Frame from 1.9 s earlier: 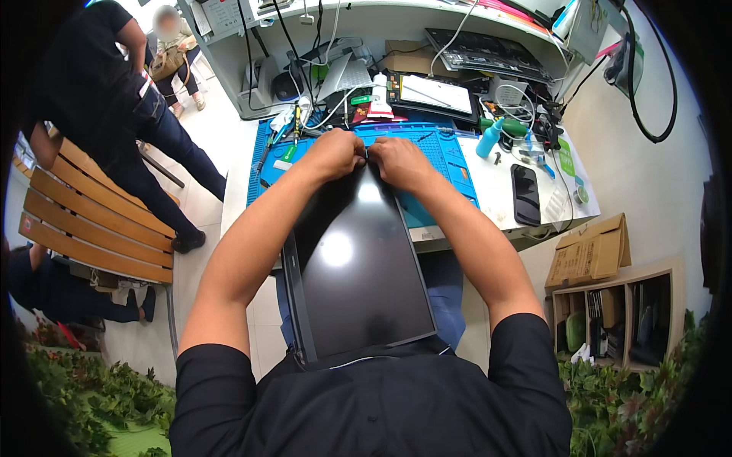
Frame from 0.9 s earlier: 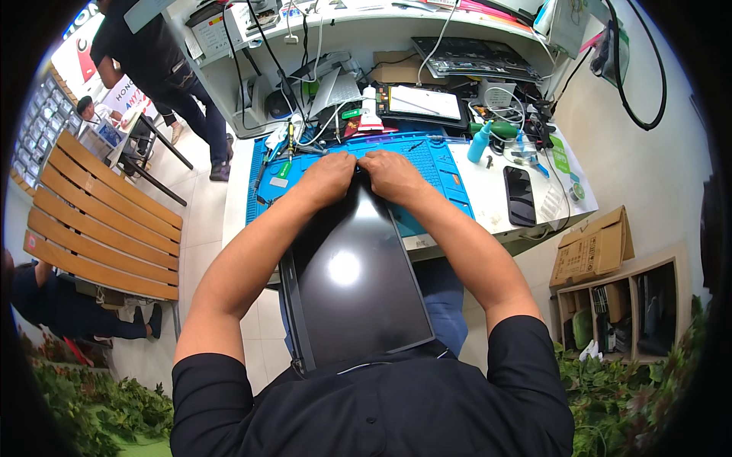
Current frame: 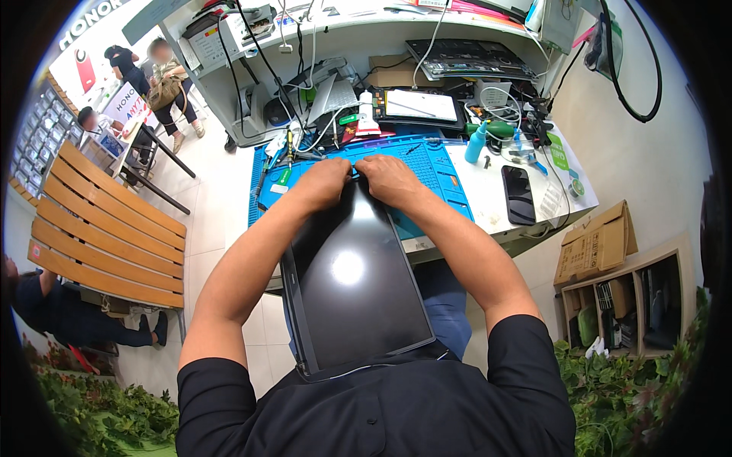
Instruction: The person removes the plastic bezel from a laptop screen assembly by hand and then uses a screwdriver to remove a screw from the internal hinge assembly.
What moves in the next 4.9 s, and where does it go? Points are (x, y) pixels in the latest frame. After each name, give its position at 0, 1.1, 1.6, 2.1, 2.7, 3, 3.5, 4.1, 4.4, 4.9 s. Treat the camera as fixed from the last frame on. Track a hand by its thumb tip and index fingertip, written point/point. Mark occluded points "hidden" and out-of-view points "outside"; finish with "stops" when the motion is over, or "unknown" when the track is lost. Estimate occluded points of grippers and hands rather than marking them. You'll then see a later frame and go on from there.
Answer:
left hand: (344, 180)/(342, 176) (335, 182)/(332, 178) (334, 182)/(332, 178) (324, 180)/(330, 175) (334, 185)/(332, 181) (335, 183)/(330, 181) (332, 184)/(330, 178) (315, 188)/(319, 182) stops
right hand: (371, 175)/(363, 172) (360, 177)/(354, 178) (359, 177)/(354, 177) (358, 177)/(352, 178) (357, 177)/(353, 177) (356, 176)/(352, 177) (359, 176)/(353, 176) (348, 178)/(344, 178) (343, 178)/(341, 179) (341, 178)/(336, 176)

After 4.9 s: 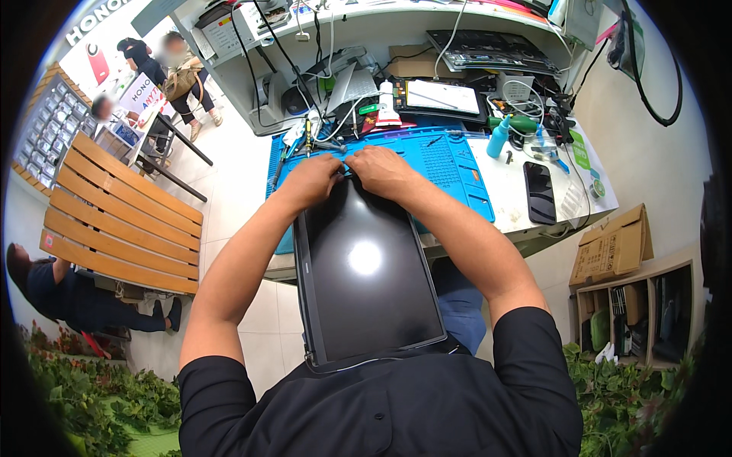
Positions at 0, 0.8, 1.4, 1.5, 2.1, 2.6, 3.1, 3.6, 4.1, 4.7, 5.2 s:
left hand: (332, 177)/(337, 171) (330, 181)/(333, 174) (321, 184)/(322, 182) (321, 184)/(322, 182) (319, 184)/(322, 176) (311, 187)/(315, 180) (308, 189)/(313, 182) (310, 188)/(313, 182) (309, 187)/(311, 180) (300, 247)/(287, 235) (317, 260)/(294, 241)
right hand: (360, 168)/(354, 167) (360, 172)/(354, 168) (359, 175)/(351, 171) (355, 176)/(349, 173) (348, 176)/(341, 174) (348, 175)/(340, 172) (349, 175)/(338, 170) (347, 174)/(338, 170) (339, 177)/(338, 174) (334, 178)/(338, 173) (418, 244)/(426, 233)

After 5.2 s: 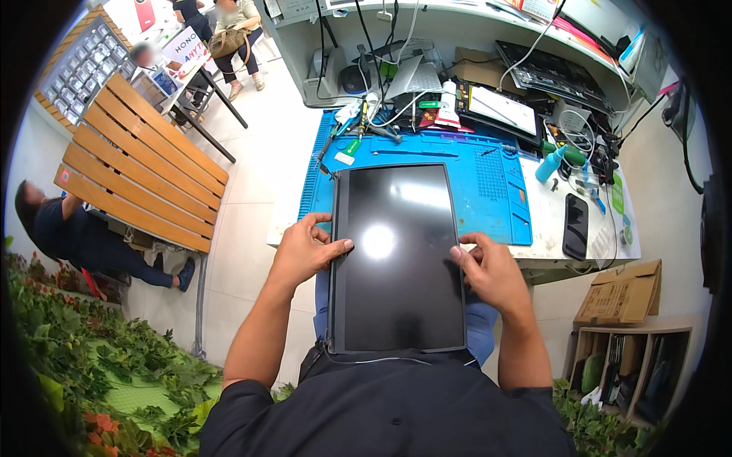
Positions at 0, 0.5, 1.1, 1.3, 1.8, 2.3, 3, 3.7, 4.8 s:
black laptop screen assembly: (398, 254) (393, 256) (407, 255) (430, 256) (447, 252) (431, 249) (435, 251) (417, 256) (443, 252)
light blue squeeze bottle: (550, 165) (550, 165) (550, 165) (550, 165) (541, 160) (455, 178) (445, 188) (295, 236) (540, 152)
left hand: (350, 246)/(327, 221) (343, 231)/(334, 206) (387, 203)/(398, 183) (453, 169)/(457, 157) (541, 180)/(539, 146) (448, 194)/(453, 164) (439, 200)/(447, 180) (293, 248)/(300, 224) (536, 166)/(537, 135)
right hand: (455, 251)/(463, 241) (430, 261)/(421, 240) (413, 288)/(405, 263) (420, 286)/(412, 263) (409, 292)/(401, 277) (411, 291)/(406, 281) (415, 291)/(405, 279) (431, 296)/(418, 276) (428, 306)/(411, 290)

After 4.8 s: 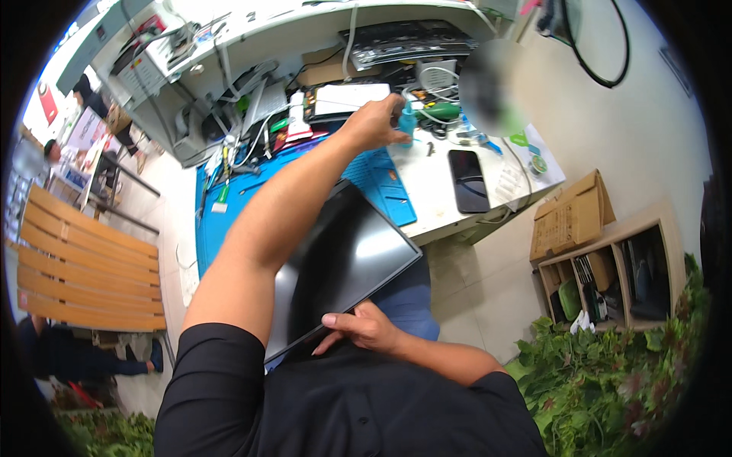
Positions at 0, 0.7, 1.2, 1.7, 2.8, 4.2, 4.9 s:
black laptop screen assembly: (326, 263) (303, 273) (297, 269) (294, 263) (296, 255) (295, 258) (287, 263)
left hand: (410, 139)/(402, 108) (228, 282)/(225, 254) (224, 272)/(222, 248) (219, 264)/(222, 243) (221, 240)/(227, 230) stops
right hand: (326, 319)/(310, 307) (348, 310)/(323, 310) (325, 314)/(302, 304) (330, 297)/(314, 292) (348, 190)/(362, 181) (347, 174)/(352, 171) (244, 230)/(239, 224)

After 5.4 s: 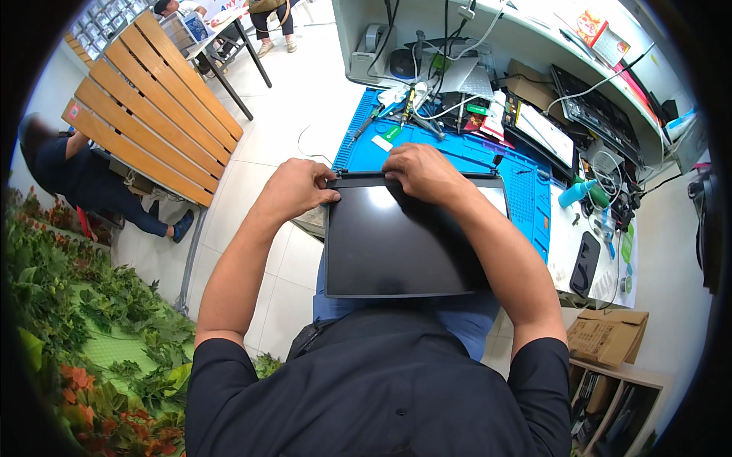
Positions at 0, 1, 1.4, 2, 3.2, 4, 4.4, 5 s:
left hand: (334, 198)/(329, 180) (330, 188)/(327, 181) (329, 188)/(327, 181) (328, 189)/(327, 183) (362, 191)/(364, 165) (361, 187)/(365, 171) (360, 186)/(364, 170) (371, 189)/(380, 172)
right hand: (391, 175)/(390, 172) (348, 190)/(363, 176) (349, 192)/(365, 179) (362, 188)/(369, 180) (389, 187)/(389, 181) (409, 187)/(412, 179) stops

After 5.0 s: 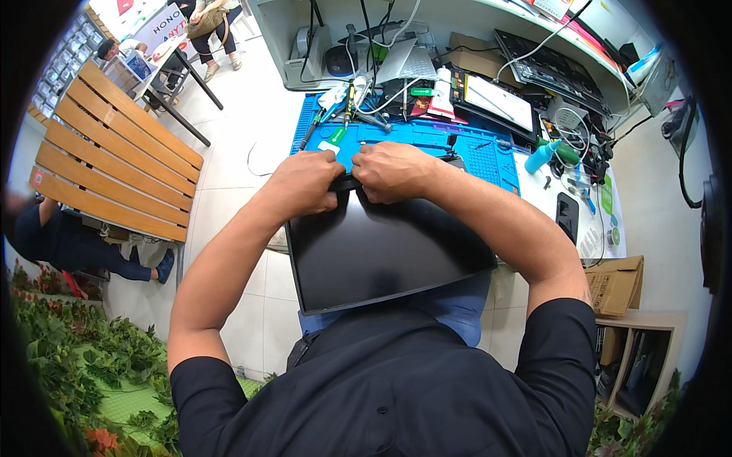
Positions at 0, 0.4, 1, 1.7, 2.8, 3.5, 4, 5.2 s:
right hand: (370, 185)/(372, 177) (359, 192)/(370, 176) (365, 187)/(369, 177) (377, 186)/(379, 174) (420, 178)/(425, 168) (427, 176)/(429, 166) (431, 175)/(431, 165) (440, 173)/(436, 164)

